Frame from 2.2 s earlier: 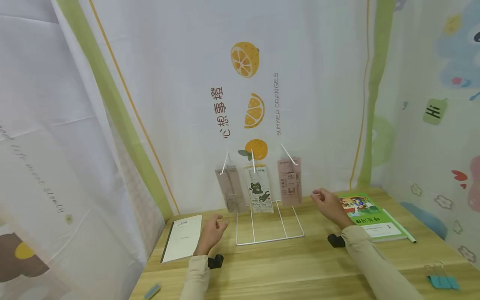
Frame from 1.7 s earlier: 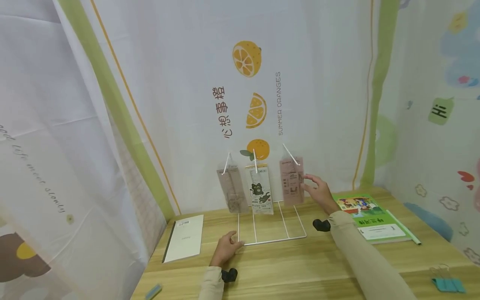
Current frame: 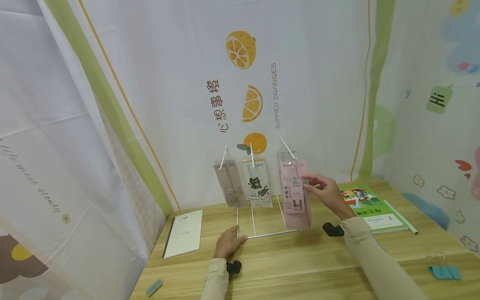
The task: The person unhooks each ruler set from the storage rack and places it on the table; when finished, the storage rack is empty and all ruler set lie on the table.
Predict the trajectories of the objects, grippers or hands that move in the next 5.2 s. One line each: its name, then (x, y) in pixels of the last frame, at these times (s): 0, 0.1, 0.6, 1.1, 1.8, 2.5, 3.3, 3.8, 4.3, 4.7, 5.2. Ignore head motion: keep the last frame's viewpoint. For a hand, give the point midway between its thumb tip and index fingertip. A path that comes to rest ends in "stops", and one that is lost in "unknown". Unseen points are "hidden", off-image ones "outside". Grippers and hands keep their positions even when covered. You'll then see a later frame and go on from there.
pink ruler set: (295, 194) (296, 195) (304, 200) (323, 233) (338, 262) stops
white ruler set with black cats: hidden hidden (290, 171) (290, 171) (290, 171) (290, 171) (290, 171) (290, 171) (289, 172) (293, 176) (298, 185)
right hand: (305, 182) (305, 183) (310, 184) (325, 213) (337, 242) (335, 242) (316, 191) (297, 165) (293, 163) (295, 163) (301, 172)

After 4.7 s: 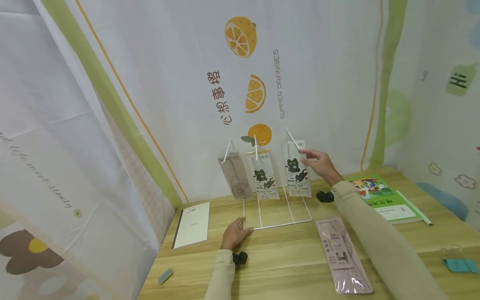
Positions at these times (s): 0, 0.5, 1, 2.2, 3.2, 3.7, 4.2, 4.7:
white ruler set with black cats: (298, 169) (303, 178) (304, 188) (316, 247) (315, 262) stops
right hand: (301, 155) (307, 164) (310, 175) (316, 225) (316, 245) (316, 239) (298, 199) (273, 177)

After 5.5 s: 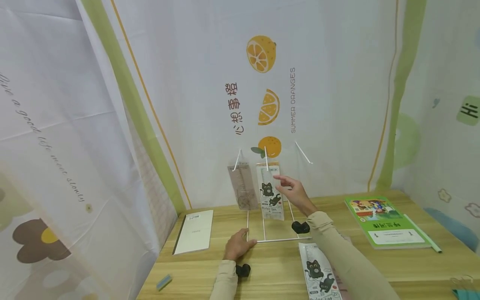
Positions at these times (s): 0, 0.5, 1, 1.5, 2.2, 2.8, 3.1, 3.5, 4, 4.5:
white ruler set with black cats: (271, 193) (273, 197) (272, 206) (275, 210) (285, 235) (292, 272) stops
right hand: (276, 182) (278, 185) (277, 192) (279, 194) (290, 214) (294, 254) (293, 259) (294, 262) (295, 262) (301, 231)

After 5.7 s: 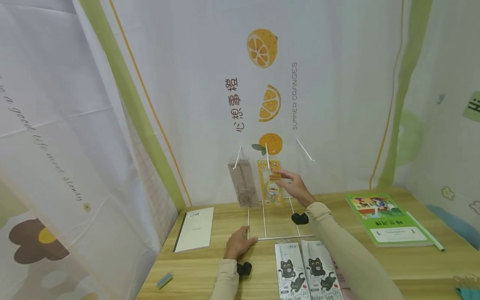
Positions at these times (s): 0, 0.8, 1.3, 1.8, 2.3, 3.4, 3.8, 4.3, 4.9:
yellow ruler set: (270, 182) (273, 198) (272, 204) (274, 207) (276, 245) (266, 275) stops
right hand: (275, 177) (278, 185) (279, 192) (280, 192) (278, 224) (271, 264) (278, 251) (316, 228) (315, 231)

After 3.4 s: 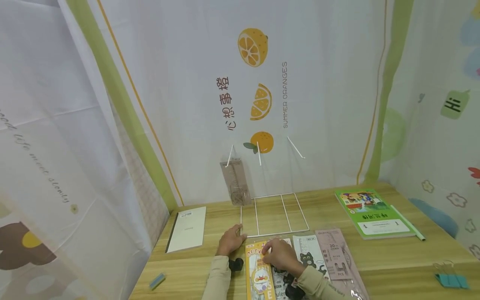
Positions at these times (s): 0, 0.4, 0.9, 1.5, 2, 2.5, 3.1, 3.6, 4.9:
grayish-pink ruler set: (236, 182) (236, 182) (236, 182) (236, 182) (236, 182) (237, 181) (240, 187) (240, 196) (234, 210)
left hand: (244, 232) (244, 232) (244, 231) (243, 230) (226, 194) (229, 175) (230, 176) (230, 185) (223, 199)
right hand: (264, 260) (271, 247) (307, 223) (306, 227) stops

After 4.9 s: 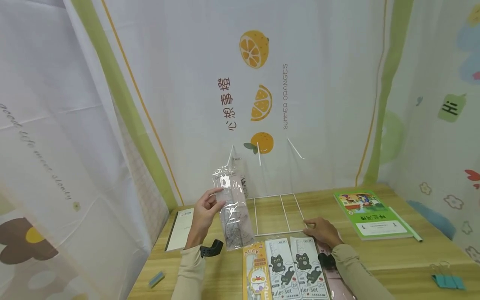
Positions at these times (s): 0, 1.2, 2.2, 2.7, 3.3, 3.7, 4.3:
grayish-pink ruler set: (233, 209) (228, 271) stops
white ruler set with black cats: (240, 171) (240, 171) (240, 171) (240, 171) (239, 177) (246, 177) (241, 194)
left hand: (223, 198) (228, 262) (224, 232) (222, 192) (226, 168) (232, 169) (228, 180)

